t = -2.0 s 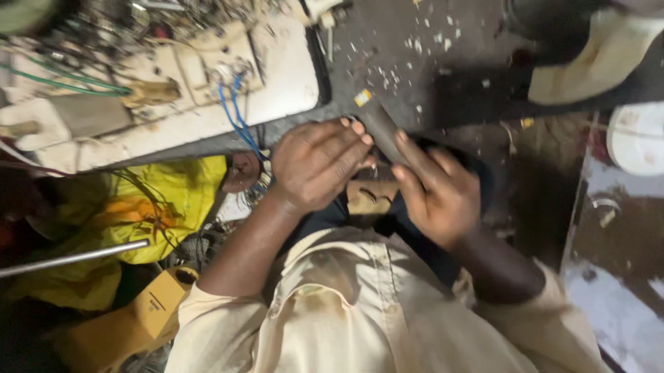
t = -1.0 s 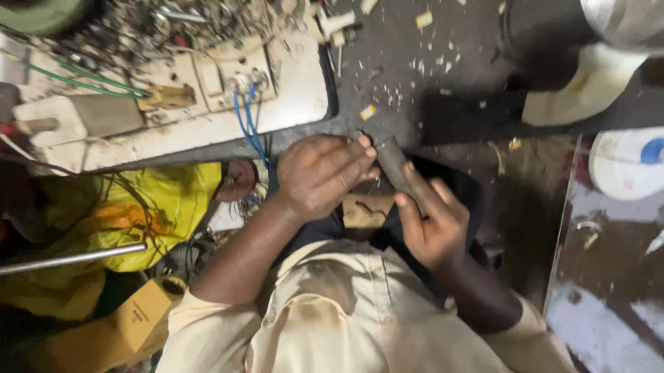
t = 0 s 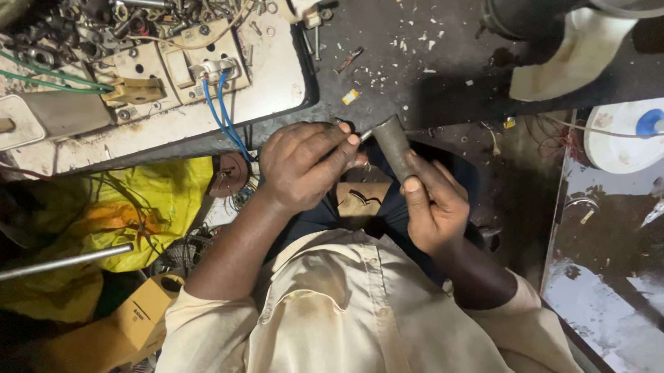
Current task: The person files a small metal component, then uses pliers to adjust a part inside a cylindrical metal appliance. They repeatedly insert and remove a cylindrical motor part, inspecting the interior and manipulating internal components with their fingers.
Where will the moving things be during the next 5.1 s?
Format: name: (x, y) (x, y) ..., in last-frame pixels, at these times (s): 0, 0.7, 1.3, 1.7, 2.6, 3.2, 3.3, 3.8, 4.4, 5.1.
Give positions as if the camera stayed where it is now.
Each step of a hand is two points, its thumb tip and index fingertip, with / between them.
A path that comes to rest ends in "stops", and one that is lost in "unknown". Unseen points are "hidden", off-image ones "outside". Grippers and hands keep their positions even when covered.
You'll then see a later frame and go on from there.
grey metal hand file: (400, 155) (382, 133) (386, 143) (386, 148) (374, 121) (379, 126) (442, 137) (489, 197) (436, 259) (427, 250)
small metal shaft with blades: (362, 142) (364, 144) (365, 152) (366, 155) (368, 147) (364, 136) (363, 139) (357, 245) (365, 305) (361, 291)
left hand: (365, 160)/(355, 142) (367, 152)/(357, 148) (364, 147)/(362, 142) (365, 152)/(363, 143) (356, 147)/(359, 144) (360, 151)/(360, 143) (362, 158)/(360, 151) (361, 256)/(354, 264) (361, 329)/(351, 340) (347, 315)/(347, 324)
right hand: (409, 182)/(410, 155) (395, 162)/(396, 136) (398, 167)/(395, 142) (397, 167)/(395, 142) (388, 153)/(385, 126) (405, 156)/(401, 132) (452, 168)/(460, 136) (438, 215)/(457, 193) (382, 290)/(398, 263) (380, 280)/(396, 254)

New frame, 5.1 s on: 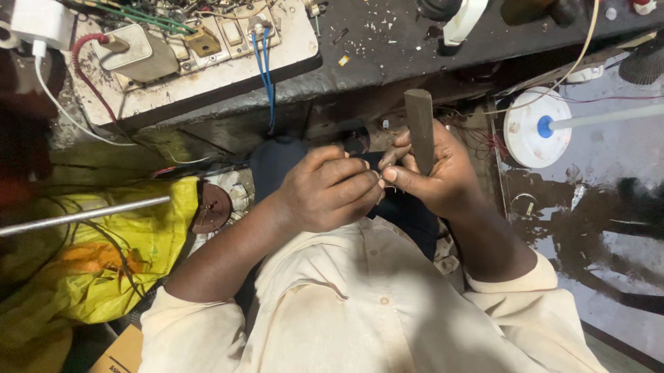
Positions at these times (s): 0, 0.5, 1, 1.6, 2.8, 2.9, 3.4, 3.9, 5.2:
grey metal hand file: (421, 133) (415, 127) (427, 127) (424, 127) (422, 143) (422, 144) (426, 144) (423, 142) (403, 90)
small metal shaft with blades: (382, 174) (373, 165) (371, 164) (371, 166) (367, 162) (368, 163) (371, 166) (375, 166) (369, 90)
left hand: (376, 191)/(379, 186) (366, 177)/(367, 169) (377, 177)/(365, 148) (368, 182)/(357, 139) (364, 167)/(360, 152) (366, 171)/(363, 155) (368, 181)/(369, 172) (374, 185)/(373, 174) (371, 103)/(365, 94)
right hand: (392, 174)/(401, 144) (388, 163)/(394, 138) (392, 158)/(401, 139) (383, 154)/(399, 136) (388, 165)/(400, 149) (389, 165)/(401, 149) (387, 170)/(402, 148) (390, 168)/(400, 148) (411, 110)/(413, 90)

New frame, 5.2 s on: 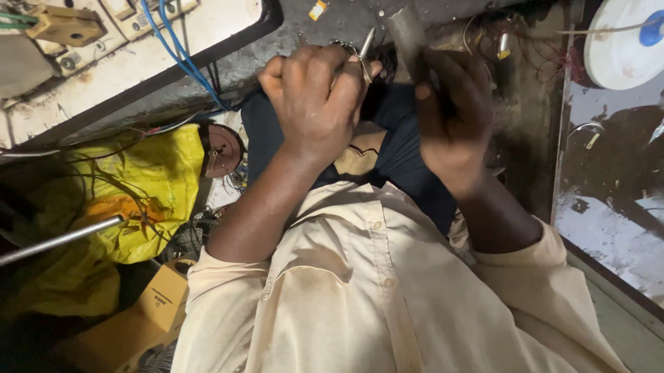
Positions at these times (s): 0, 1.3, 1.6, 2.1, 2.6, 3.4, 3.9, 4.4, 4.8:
grey metal hand file: (415, 54) (390, 47) (396, 57) (386, 43) (396, 61) (383, 55) (364, 45) (362, 50) (356, 45)
small metal shaft with blades: (362, 56) (373, 66) (373, 74) hidden hidden hidden (339, 58) stops
left hand: (367, 75)/(354, 66) (357, 66)/(368, 52) (359, 64)/(368, 48) (360, 61)/(363, 56) (362, 65)/(365, 47) (346, 85)/(352, 66) (337, 91)/(347, 61) (337, 98)/(348, 68) (332, 97)/(347, 70)
right hand: (427, 85)/(430, 56) (405, 84)/(401, 59) (405, 86)/(400, 57) (396, 74)/(386, 42) (422, 93)/(420, 71) (398, 82)/(393, 58) (385, 79)/(378, 50) (377, 82)/(375, 56) (375, 84)/(374, 56)

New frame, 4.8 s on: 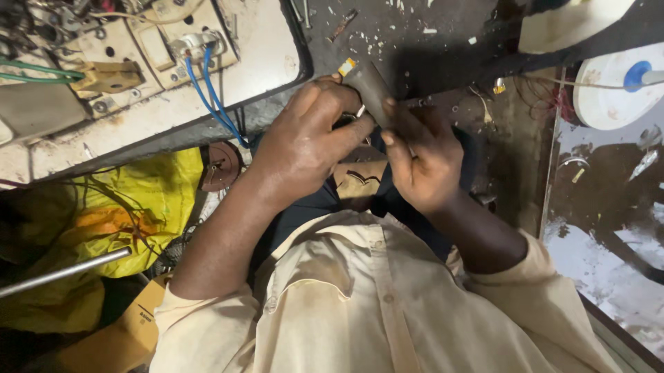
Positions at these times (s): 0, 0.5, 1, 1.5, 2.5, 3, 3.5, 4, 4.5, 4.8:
grey metal hand file: (378, 97) (404, 112) (379, 95) (385, 118) (389, 117) (373, 87) (389, 108) (416, 123) (391, 113) (389, 99)
left hand: (353, 146)/(370, 124) (350, 153)/(367, 130) (346, 140)/(365, 119) (345, 139)/(364, 120) (342, 133)/(367, 114) (347, 140)/(371, 118) (345, 133)/(369, 120) (355, 146)/(370, 120) stops
right hand: (393, 134)/(394, 109) (408, 138)/(415, 115) (391, 133)/(396, 108) (387, 132)/(389, 107) (393, 130)/(394, 110) (390, 133)/(391, 109) (401, 142)/(403, 117) (421, 154)/(427, 131) (397, 139)/(391, 108) (401, 138)/(395, 109)

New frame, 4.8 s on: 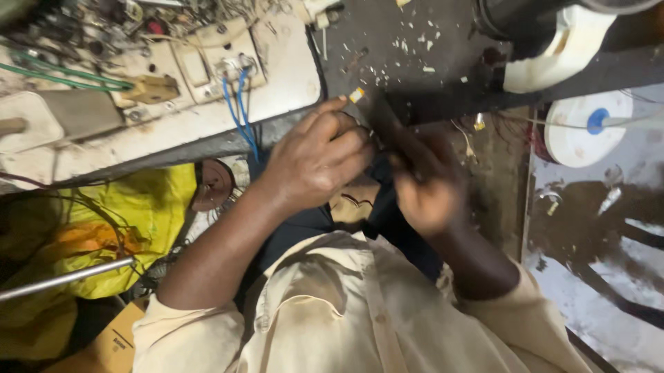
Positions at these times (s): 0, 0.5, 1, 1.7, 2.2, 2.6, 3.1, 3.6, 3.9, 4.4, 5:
grey metal hand file: (390, 126) (393, 147) (364, 102) (484, 151) (433, 198) (420, 190) (410, 170) (471, 177) (419, 220) (384, 235) (409, 4)
small metal shaft with blades: hidden hidden (361, 124) (383, 160) (402, 230) (400, 262) (371, 254) (351, 288) (345, 307) (359, 319) (313, 223)
left hand: (354, 166)/(364, 150) (355, 166)/(373, 143) (356, 161)/(374, 137) (372, 175)/(382, 167) (384, 240)/(396, 239) (383, 258)/(394, 252) (356, 260)/(361, 260) (320, 290)/(333, 303) (329, 314)/(335, 327) (350, 313)/(355, 325) (309, 233)/(309, 236)
right hand: (399, 161)/(395, 135) (401, 164)/(401, 140) (383, 134)/(387, 114) (495, 190)/(510, 165) (446, 250)/(459, 233) (430, 235)/(433, 213) (412, 225)/(419, 193) (470, 244)/(479, 210) (436, 287)/(449, 261) (395, 280)/(401, 254) (419, 98)/(454, 45)

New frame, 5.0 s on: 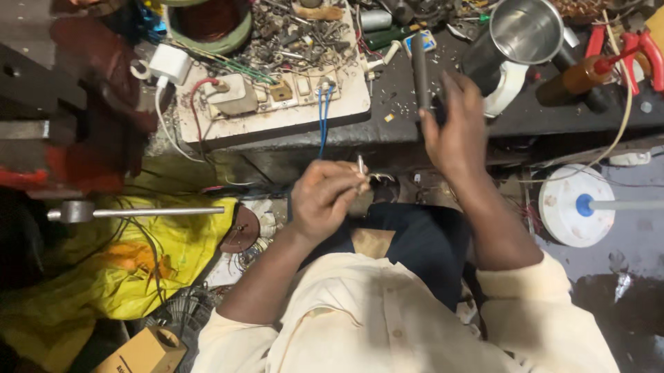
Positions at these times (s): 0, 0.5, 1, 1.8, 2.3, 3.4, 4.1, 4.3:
small metal shaft with blades: (363, 174) (417, 215) (475, 234) (487, 168) (478, 154) (490, 152) stops
oil bottle with red nozzle: (573, 81) (573, 81) (573, 81) (573, 81) (579, 80) (574, 144) (567, 142) (566, 142)
left hand: (358, 186)/(361, 179) (421, 233)/(412, 227) (475, 261)/(475, 250) (471, 174)/(480, 167) (464, 157)/(476, 146) (474, 157)/(479, 149) (471, 154)/(478, 147) (471, 153)/(478, 146)
right hand: (429, 114)/(447, 80) (413, 231)/(427, 221) (463, 239)/(482, 235) (559, 165)/(590, 153) (567, 84)/(607, 70) (549, 151)/(556, 126) (545, 149)/(549, 123) (547, 149)/(549, 123)

